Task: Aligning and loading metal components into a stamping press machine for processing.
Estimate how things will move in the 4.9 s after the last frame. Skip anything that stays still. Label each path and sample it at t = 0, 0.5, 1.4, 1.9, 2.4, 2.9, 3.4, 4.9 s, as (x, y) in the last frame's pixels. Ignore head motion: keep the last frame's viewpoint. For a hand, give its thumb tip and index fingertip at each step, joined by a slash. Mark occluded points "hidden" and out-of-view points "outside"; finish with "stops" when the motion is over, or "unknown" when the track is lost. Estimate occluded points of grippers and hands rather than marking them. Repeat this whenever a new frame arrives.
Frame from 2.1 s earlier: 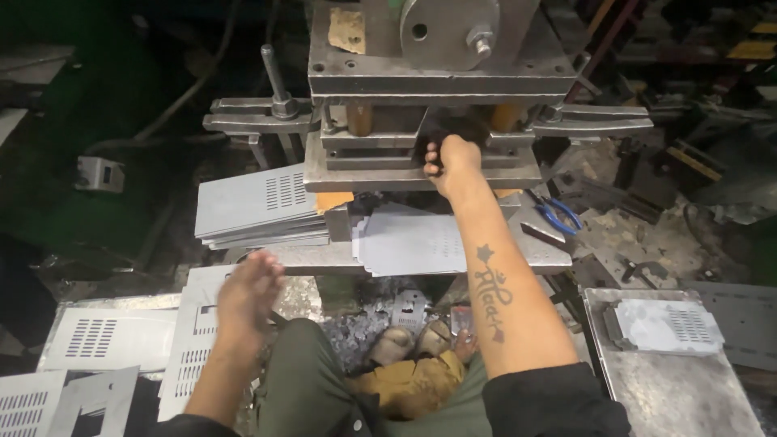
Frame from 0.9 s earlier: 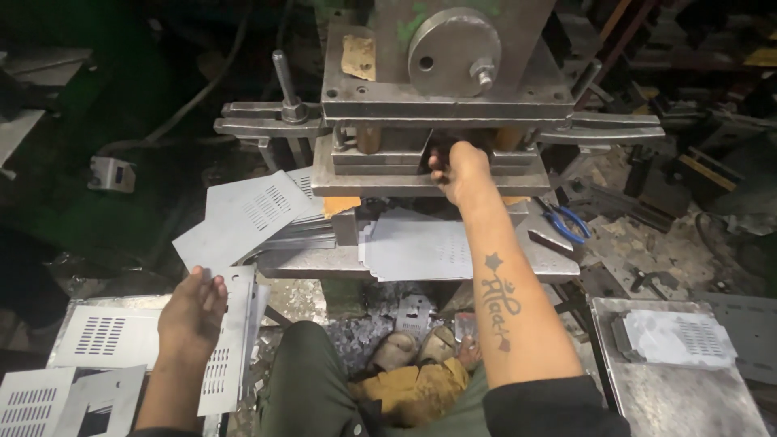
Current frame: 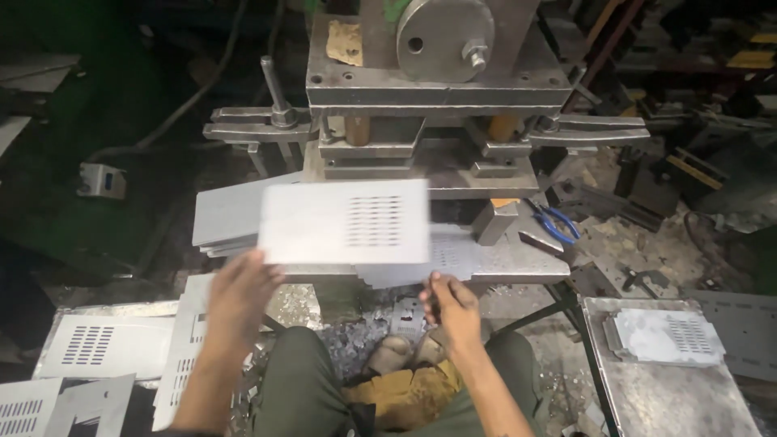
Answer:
gray slotted metal plate: (345, 222) (391, 166) hidden hidden hidden (428, 230) (408, 254) (408, 254)
gray slotted metal plate: (237, 212) (237, 212) (237, 212) (254, 211) (242, 216) (159, 258) (417, 199) hidden
left hand: (257, 257)/(265, 252) (351, 196)/(362, 195) (256, 293)/(264, 287) (185, 227)/(170, 238) (198, 257)/(195, 264) (94, 302)/(110, 304) (339, 213)/(349, 214) (199, 252)/(204, 259)
right hand: (436, 274)/(427, 281) (435, 158)/(430, 155) (442, 162)/(435, 151) (434, 155)/(430, 156) (438, 155)/(427, 152) (451, 258)/(449, 257) (437, 240)/(427, 242) (435, 160)/(433, 154)

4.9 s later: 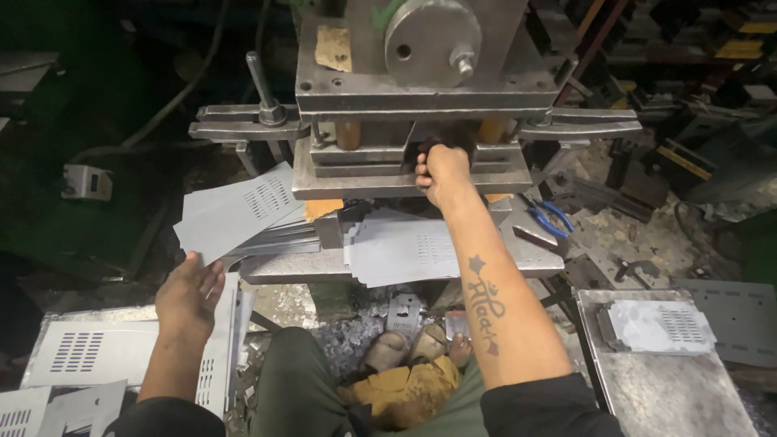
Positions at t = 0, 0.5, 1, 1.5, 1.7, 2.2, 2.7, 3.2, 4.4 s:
gray slotted metal plate: (239, 215) (231, 228) (285, 220) (418, 160) (421, 163) (430, 171) hidden hidden (417, 180)
gray slotted metal plate: hidden hidden (243, 215) (243, 215) (243, 215) (243, 215) (243, 215) (243, 215) (202, 254)
left hand: (187, 253)/(194, 260) (185, 281)/(186, 278) (213, 265)/(217, 265) (346, 175)/(360, 182) (320, 222)/(335, 218) (297, 256)/(306, 252) (284, 280)/(294, 276) (192, 258)/(203, 275) (159, 309)/(161, 306)
right hand: (430, 157)/(428, 151) (434, 157)/(424, 152) (435, 275)/(430, 278) (427, 165)/(419, 166) (433, 157)/(428, 161) (442, 171)/(440, 175) (446, 160)/(437, 151) (442, 159)/(437, 153) (450, 191)/(446, 194)

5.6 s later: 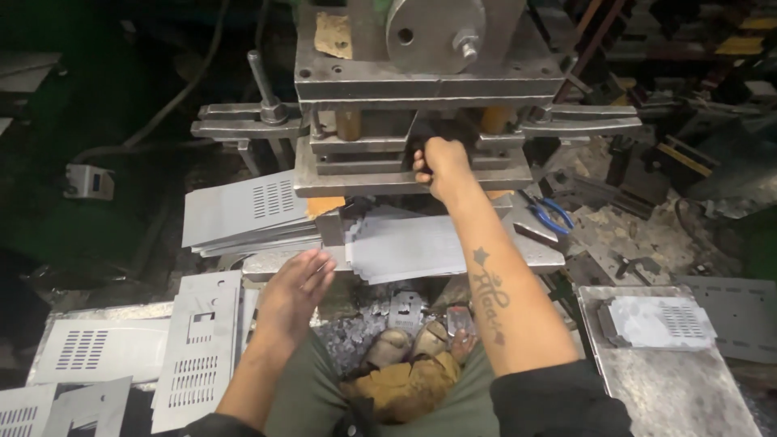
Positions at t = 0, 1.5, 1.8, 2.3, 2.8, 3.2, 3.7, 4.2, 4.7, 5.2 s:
gray slotted metal plate: hidden hidden (418, 214) (392, 244) stops
gray slotted metal plate: (245, 208) (234, 223) (191, 244) (397, 189) (400, 186) (409, 159) hidden hidden hidden hidden
gray slotted metal plate: hidden hidden (236, 201) (236, 201) (236, 201) (236, 201) (236, 201) (236, 201) (222, 196) (223, 214)
left hand: (305, 262)/(312, 252) (201, 278)/(204, 275) (148, 310)/(152, 309) (311, 218)/(324, 215) (326, 174)/(336, 184) (369, 170)/(378, 173) (299, 262)/(304, 252) (174, 229)/(159, 249) (188, 254)/(190, 260) (183, 264)/(184, 265)
right hand: (430, 154)/(425, 148) (434, 152)/(431, 147) (451, 241)/(448, 240) (428, 239)/(422, 234) (417, 207)/(411, 197) (426, 164)/(414, 168) (439, 154)/(430, 145) (432, 150)/(423, 145) stops

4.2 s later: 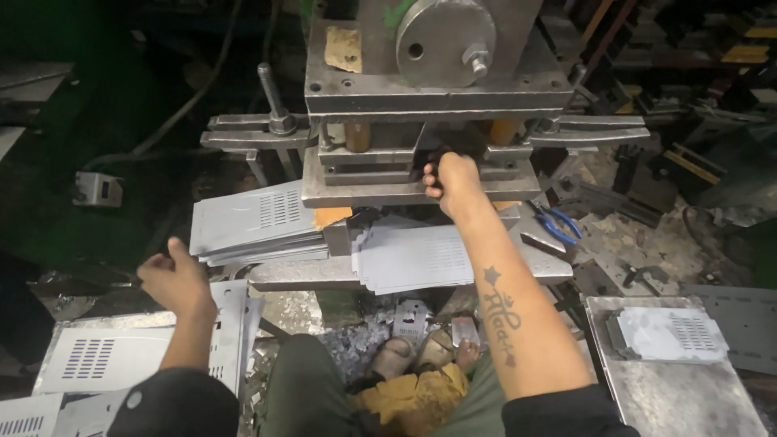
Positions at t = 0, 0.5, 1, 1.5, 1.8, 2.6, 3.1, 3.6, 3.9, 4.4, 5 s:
gray slotted metal plate: (251, 218) (242, 221) (245, 233) (256, 250) (409, 223) hidden hidden hidden hidden (422, 252) (416, 253)
gray slotted metal plate: hidden hidden hidden (247, 224) (247, 224) (247, 224) (253, 216) (245, 222) (237, 232) (223, 234) (429, 174)
left hand: (181, 238)/(166, 259) (195, 264)/(196, 270) (190, 275)/(190, 275) (187, 296)/(196, 293) (322, 234)/(332, 235) (287, 271)/(293, 267) (177, 238)/(164, 255) (187, 259)/(191, 271) (171, 275)/(183, 285) (154, 280)/(161, 278) (364, 180)/(381, 186)
right hand: (441, 163)/(431, 158) (444, 158)/(435, 155) (439, 162)/(433, 154) (441, 282)/(428, 294) (425, 255)/(416, 251) (437, 166)/(430, 158) (444, 159)/(437, 155) (442, 163)/(440, 154) (440, 157)/(434, 153) (448, 276)/(441, 280) (440, 173)/(430, 174)

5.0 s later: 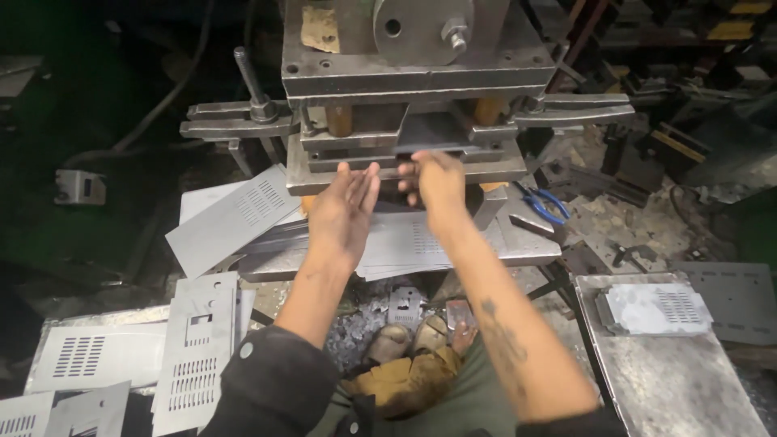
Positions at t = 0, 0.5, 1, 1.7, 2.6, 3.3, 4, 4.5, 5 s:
gray slotted metal plate: (407, 153) hidden hidden hidden (398, 234) (398, 234) (398, 234) (398, 234) hidden
gray slotted metal plate: (233, 222) (233, 222) (233, 222) (224, 223) (417, 176) hidden hidden hidden (406, 239)
gray slotted metal plate: hidden hidden hidden hidden (241, 214) (241, 214) (235, 215) (195, 241) (241, 217)
left hand: (345, 162)/(364, 169) (266, 275)/(279, 274) (164, 264)/(192, 270) (173, 272)/(183, 275) (344, 190)/(350, 189) (245, 272)/(254, 269) (176, 247)/(191, 263) (151, 295)/(154, 295) (176, 269)/(187, 269)
right hand: (424, 155)/(415, 156) (431, 141)/(418, 133) (427, 137)/(416, 137) (430, 143)/(422, 136) (426, 211)/(419, 204) (435, 142)/(425, 136) (434, 147)/(428, 140) (439, 140)/(426, 133) (435, 266)/(427, 275)

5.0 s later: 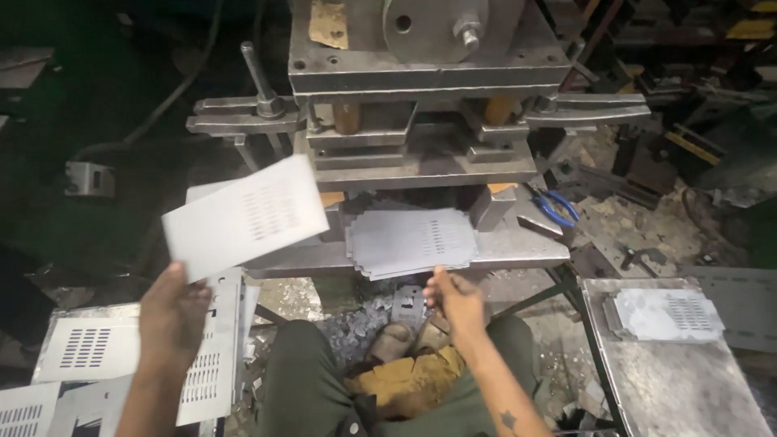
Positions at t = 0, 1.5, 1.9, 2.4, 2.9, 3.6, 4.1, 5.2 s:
gray slotted metal plate: (245, 218) hidden hidden hidden (416, 243) stops
gray slotted metal plate: (255, 210) (255, 210) (240, 217) (238, 223) (246, 220) hidden hidden hidden
left hand: (181, 270)/(192, 269) (164, 279)/(191, 277) (198, 266)/(210, 261) (197, 270)/(194, 268) (183, 275)/(184, 279) (348, 203)/(368, 209) (330, 363)/(286, 337) (198, 241)/(192, 255)
right hand: (441, 270)/(432, 278) (440, 150)/(430, 144) (442, 146)/(431, 140) (445, 146)/(436, 146) (442, 272)/(434, 286) (431, 143)/(430, 143) stops

